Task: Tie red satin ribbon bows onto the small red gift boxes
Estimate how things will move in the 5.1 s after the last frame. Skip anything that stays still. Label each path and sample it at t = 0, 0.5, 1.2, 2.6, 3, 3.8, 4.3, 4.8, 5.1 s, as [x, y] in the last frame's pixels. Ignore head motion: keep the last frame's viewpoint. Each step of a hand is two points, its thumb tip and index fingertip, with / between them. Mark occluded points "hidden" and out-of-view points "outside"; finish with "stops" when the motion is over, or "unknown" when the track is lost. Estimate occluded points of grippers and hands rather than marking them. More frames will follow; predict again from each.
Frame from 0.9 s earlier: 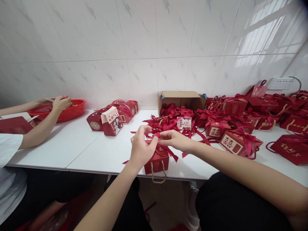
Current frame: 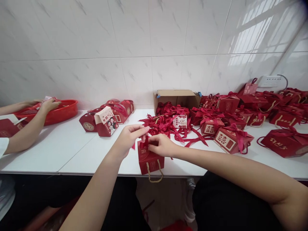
red satin ribbon bow: [146, 140] [149, 141] [147, 142] [154, 145] [156, 145] [154, 152] stops
left hand: [150, 128]/[145, 138] [148, 146]/[147, 144] [149, 146]/[147, 145] [150, 145]/[150, 143] [148, 146]/[150, 146] [142, 151]/[146, 152] [152, 151]/[149, 154] [152, 145]/[148, 147] [154, 145]/[147, 149]
right hand: [148, 147]/[147, 149] [148, 142]/[148, 145] [151, 141]/[151, 139] [157, 144]/[153, 144] [158, 151]/[157, 142] [161, 143]/[149, 150] [163, 144]/[153, 153] stops

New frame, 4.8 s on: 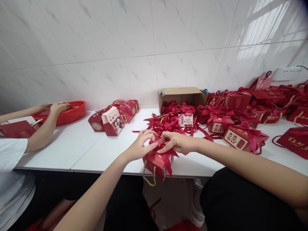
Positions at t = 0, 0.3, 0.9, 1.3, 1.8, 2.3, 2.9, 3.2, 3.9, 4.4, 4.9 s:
red gift box with gold rope handles: [158, 162] [158, 162] [159, 163] [159, 164] [161, 164] [160, 164] [161, 163] [181, 144] [200, 130] stops
red satin ribbon bow: [162, 152] [162, 152] [163, 150] [163, 150] [163, 150] [159, 153] [158, 153] [182, 134] [202, 122] stops
long red satin ribbon: hidden hidden hidden hidden hidden hidden hidden hidden [153, 139] [152, 143] [157, 144]
left hand: [158, 144]/[153, 146] [160, 145]/[152, 148] [160, 148]/[149, 151] [159, 145]/[150, 150] [160, 148]/[149, 151] [154, 144]/[149, 155] [154, 143]/[149, 149] [140, 135]/[139, 128] [149, 142]/[151, 139] [152, 147]/[154, 144] [153, 141]/[151, 134]
right hand: [166, 147]/[158, 154] [168, 145]/[159, 153] [165, 138]/[162, 134] [163, 135]/[164, 136] [164, 135]/[168, 139] [156, 149]/[156, 146] [155, 152]/[157, 152] [176, 132]/[179, 134] [164, 149]/[162, 148] [161, 153]/[156, 146] [170, 142]/[161, 136]

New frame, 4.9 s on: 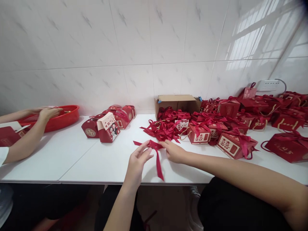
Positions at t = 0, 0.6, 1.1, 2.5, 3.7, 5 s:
long red satin ribbon: [156, 151] [133, 148] [127, 152] stops
bride-and-groom gift box with cream flap: [108, 128] [108, 128] [108, 128] [108, 128] [108, 128] [137, 138]
short dark red handle strap: hidden hidden hidden [152, 149] [156, 170] [153, 146]
left hand: [151, 148]/[148, 141] [133, 149]/[116, 148] [136, 149]/[124, 147] [151, 154]/[150, 152] [151, 167]/[154, 163] [124, 129]/[122, 124]
right hand: [167, 148]/[159, 143] [172, 118]/[173, 115] [173, 117]/[174, 115] [153, 150]/[154, 149] [156, 169]/[156, 165] [154, 147]/[155, 146]

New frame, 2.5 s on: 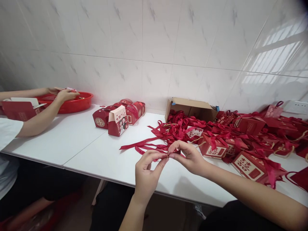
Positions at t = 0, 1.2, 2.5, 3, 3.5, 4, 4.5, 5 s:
bride-and-groom gift box with cream flap: [118, 121] [118, 121] [148, 137] [165, 159] [169, 162] [162, 161] [165, 150] [162, 166]
short dark red handle strap: [168, 155] [175, 182] [172, 152] [172, 146] [170, 147] [169, 151] [167, 145] [160, 154]
left hand: [166, 160]/[165, 157] [168, 177]/[173, 173] [140, 126]/[138, 120] [163, 146]/[163, 146] [165, 149]/[166, 149] [170, 153]/[159, 138] [163, 147]/[154, 138] [151, 161]/[147, 163]
right hand: [170, 156]/[170, 155] [177, 181]/[176, 176] [174, 153]/[174, 152] [172, 149]/[171, 149] [173, 147]/[172, 147] [171, 151]/[172, 151] [175, 143]/[176, 142] [174, 148]/[174, 147]

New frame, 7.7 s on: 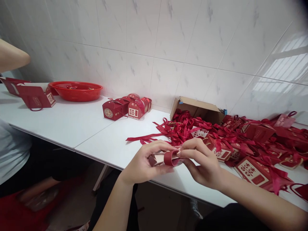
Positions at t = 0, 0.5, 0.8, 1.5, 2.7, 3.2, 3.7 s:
bride-and-groom gift box with cream flap: [165, 160] [166, 159] [169, 157] [171, 160] [170, 171] [171, 166] [172, 165]
short dark red handle strap: [170, 158] [174, 159] [172, 161] [169, 158] [170, 146] [171, 142] [172, 140]
left hand: [175, 173]/[179, 152] [172, 166]/[183, 152] [174, 162]/[180, 154] [176, 168]/[182, 157] [170, 153]/[170, 141] [173, 147]/[171, 141] [173, 146]/[169, 135]
right hand: [185, 157]/[178, 157] [185, 155]/[177, 158] [186, 155]/[180, 156] [187, 163]/[183, 164] [180, 155]/[176, 150] [179, 149]/[178, 149] [181, 157]/[176, 145]

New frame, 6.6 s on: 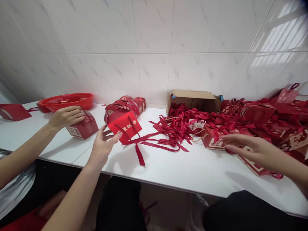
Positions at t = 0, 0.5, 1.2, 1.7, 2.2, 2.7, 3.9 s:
long red satin ribbon: [139, 150] [140, 154] [179, 154] [179, 163] [177, 163] [178, 162] [172, 164]
dark red gift box with red cord handles: [125, 127] [119, 139] [150, 156] [157, 158] [162, 161] [161, 162] [164, 162]
left hand: [120, 132]/[113, 125] [121, 146]/[108, 138] [144, 169]/[140, 141] [159, 147]/[165, 143] [164, 151]/[171, 147] [163, 144]/[167, 143] [155, 147]/[154, 140]
right hand: [230, 147]/[222, 142] [149, 163]/[137, 165] [196, 114]/[201, 119] [168, 144]/[178, 146] [171, 148]/[181, 149] [167, 142]/[172, 147] [163, 142]/[164, 149]

